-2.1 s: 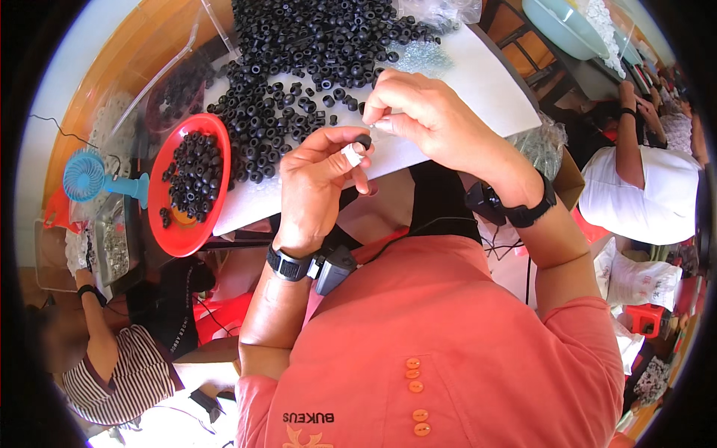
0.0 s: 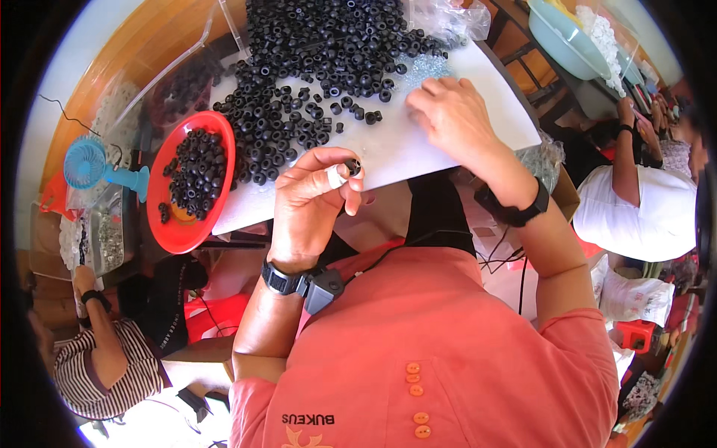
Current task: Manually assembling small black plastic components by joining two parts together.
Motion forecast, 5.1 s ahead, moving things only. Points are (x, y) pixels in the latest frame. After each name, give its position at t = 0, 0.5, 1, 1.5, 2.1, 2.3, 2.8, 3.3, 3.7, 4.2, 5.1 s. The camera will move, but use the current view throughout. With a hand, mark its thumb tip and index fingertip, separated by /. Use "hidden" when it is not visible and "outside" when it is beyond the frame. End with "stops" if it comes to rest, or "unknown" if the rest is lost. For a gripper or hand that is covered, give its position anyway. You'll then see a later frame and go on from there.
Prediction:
black round plastic shell: (353, 167) (346, 163) (373, 144) (375, 144) (376, 144) (377, 147) (375, 148) (375, 148) (375, 150) (382, 146) (380, 160)
small black plastic plunger: hidden hidden (389, 119) (380, 119) (376, 134) (376, 136) (375, 140) (380, 139) hidden hidden hidden
left hand: (337, 166)/(350, 156) (335, 167)/(349, 150) (364, 147)/(376, 134) (371, 143)/(375, 137) (374, 146)/(374, 137) (373, 149)/(375, 138) (372, 152)/(375, 143) (372, 154)/(375, 143) (370, 151)/(375, 144) (373, 149)/(382, 151) (373, 155)/(381, 162)
right hand: (419, 113)/(415, 106) (390, 116)/(385, 113) (400, 122)/(398, 118) (387, 122)/(388, 115) (382, 132)/(384, 133) (383, 133)/(384, 133) (385, 135)/(384, 140) (391, 147)/(394, 140) (386, 164)/(396, 152) (381, 156)/(396, 142) (375, 171)/(393, 155)

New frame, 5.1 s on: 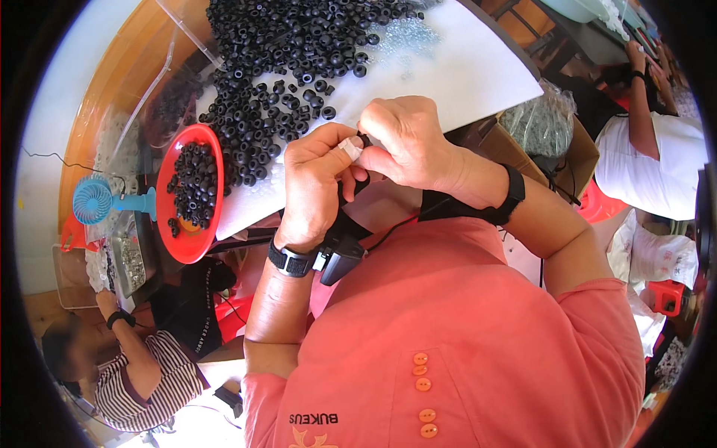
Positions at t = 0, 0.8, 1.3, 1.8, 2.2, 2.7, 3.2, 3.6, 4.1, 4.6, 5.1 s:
black round plastic shell: (364, 140) (365, 145) hidden hidden hidden hidden hidden (373, 123) hidden hidden hidden
left hand: (355, 136)/(366, 141) (357, 140)/(370, 145) (356, 146)/(372, 127) (368, 131)/(375, 119) (371, 129)/(374, 120) (369, 124)/(372, 118) (371, 126)/(372, 121) (373, 131)/(374, 124) (203, 165)/(193, 154) (354, 137)/(354, 128) (391, 109)/(389, 91)
right hand: (362, 152)/(375, 132) (362, 157)/(378, 137) (383, 124)/(384, 114) (388, 123)/(385, 118) (388, 114)/(390, 111) (392, 115)/(389, 113) (392, 117)/(387, 116) (393, 116)/(389, 115) (437, 71)/(437, 70) (417, 83)/(409, 74) (417, 80)/(413, 74)

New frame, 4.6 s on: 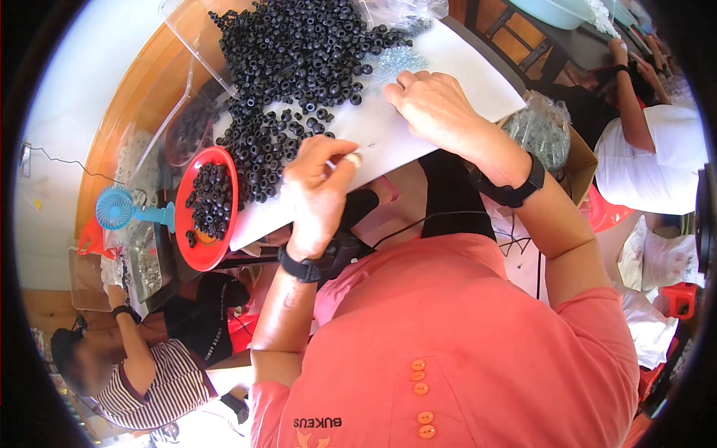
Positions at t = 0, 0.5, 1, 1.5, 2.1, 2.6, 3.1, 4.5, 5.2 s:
black round plastic shell: hidden hidden hidden hidden hidden (341, 133) (362, 143) (344, 161) (342, 159)
small black plastic plunger: hidden hidden hidden hidden hidden hidden hidden (339, 112) (362, 123)
tiny metal spring: hidden hidden (430, 93) (399, 108) (348, 144) (369, 135) hidden hidden hidden
left hand: (351, 158)/(351, 149) (386, 131)/(383, 115) (409, 130)/(410, 119) (392, 116)/(391, 104) (334, 143)/(327, 129) (330, 144)/(337, 128) (363, 153)/(364, 141) (340, 162)/(345, 156) (334, 162)/(340, 154)
right hand: (410, 106)/(402, 98) (408, 103)/(402, 98) (437, 98)/(437, 89) (409, 111)/(401, 100) (358, 143)/(352, 138) (376, 133)/(374, 128) (368, 142)/(370, 134) (352, 107)/(343, 106) (379, 120)/(374, 115)

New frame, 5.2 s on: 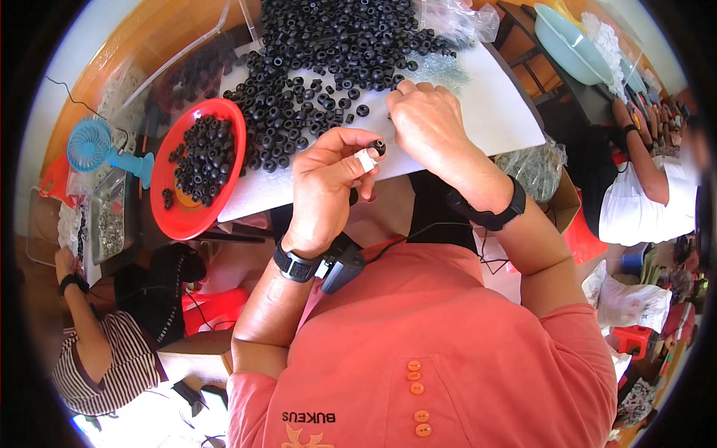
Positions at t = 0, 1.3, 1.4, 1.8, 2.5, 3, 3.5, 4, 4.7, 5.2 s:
black round plastic shell: (378, 147) (372, 129) (371, 129) (373, 128) (375, 130) (378, 144) (378, 139) (377, 141) (386, 140) (384, 141)
small black plastic plunger: (390, 116) (386, 109) (386, 111) (375, 119) (381, 114) (382, 122) (382, 130) hidden hidden hidden
left hand: (370, 147)/(375, 141) (362, 131)/(372, 123) (362, 130)/(372, 122) (364, 129)/(370, 122) (367, 131)/(372, 126) (372, 134)/(373, 131) (375, 138)/(376, 132) (371, 141)/(375, 136) (382, 141)/(388, 153) (385, 141)/(391, 153)
right hand: (408, 118)/(405, 112) (392, 117)/(395, 114) (391, 117)/(394, 113) (381, 116)/(378, 117) (387, 109)/(390, 106) (386, 121)/(386, 118) (388, 140)/(392, 129) (386, 159)/(393, 141) (383, 146)/(401, 133) (382, 151)/(401, 140)

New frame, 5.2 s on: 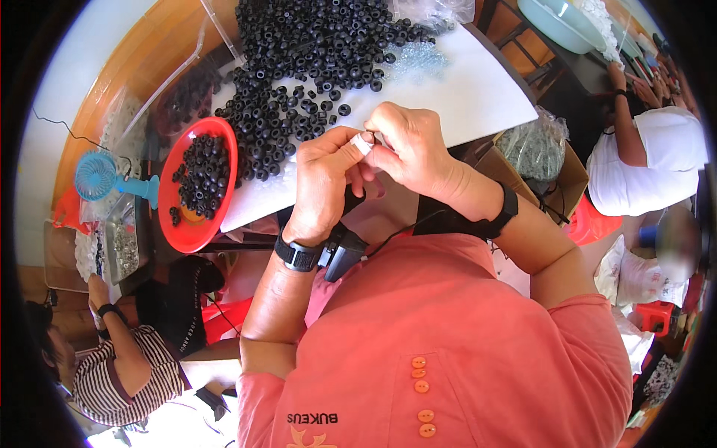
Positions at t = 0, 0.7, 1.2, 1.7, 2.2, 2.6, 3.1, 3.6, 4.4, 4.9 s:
black round plastic shell: hidden hidden hidden hidden hidden hidden hidden hidden (375, 109) (364, 136)
left hand: (368, 136)/(376, 147) (359, 144)/(366, 144) (359, 148)/(370, 139) (372, 136)/(375, 130) (371, 144)/(369, 137) (246, 137)/(223, 123) (255, 65)/(246, 57) (305, 108)/(309, 103) (373, 107)/(376, 109) (358, 143)/(362, 131)
right hand: (367, 146)/(384, 134) (374, 152)/(384, 135) (386, 140)/(379, 129) (395, 128)/(392, 123) (386, 130)/(388, 126) (372, 155)/(371, 148) (295, 248)/(300, 207) (349, 185)/(356, 161) (387, 116)/(388, 105) (423, 84)/(412, 78)

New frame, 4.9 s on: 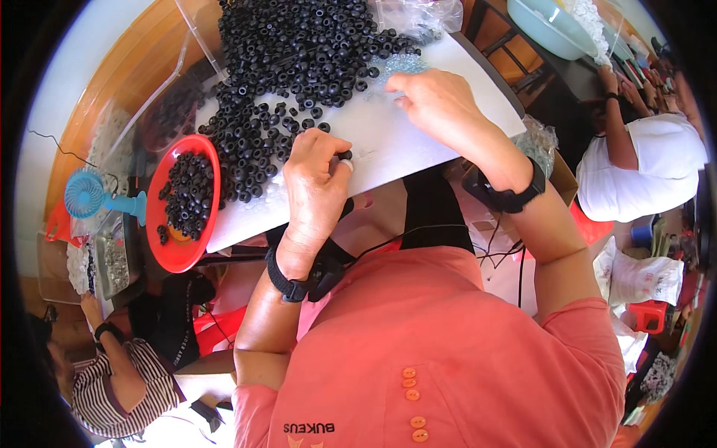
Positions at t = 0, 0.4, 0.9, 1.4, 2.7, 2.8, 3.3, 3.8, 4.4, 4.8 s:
black round plastic shell: (345, 155) (349, 155) (338, 156) (346, 153) (310, 186) (314, 184) (346, 154) (352, 151) stops
tiny metal spring: hidden (398, 100) (390, 110) (346, 146) hidden hidden hidden hidden hidden hidden
left hand: (340, 162)/(343, 150) (337, 159)/(342, 143) (333, 164)/(336, 152) (342, 157)/(345, 149) (307, 188)/(310, 174) (309, 187)/(315, 173) (340, 160)/(350, 144) (350, 154)/(354, 141) (347, 155)/(355, 146) (344, 153)/(350, 144)
right hand: (405, 99)/(395, 92) (410, 103)/(402, 96) (406, 108)/(399, 101) (354, 143)/(362, 135) (385, 122)/(381, 117) (398, 123)/(393, 118) (398, 126)/(397, 119) (381, 128)/(376, 123) (391, 120)/(385, 119) (383, 126)/(380, 125)

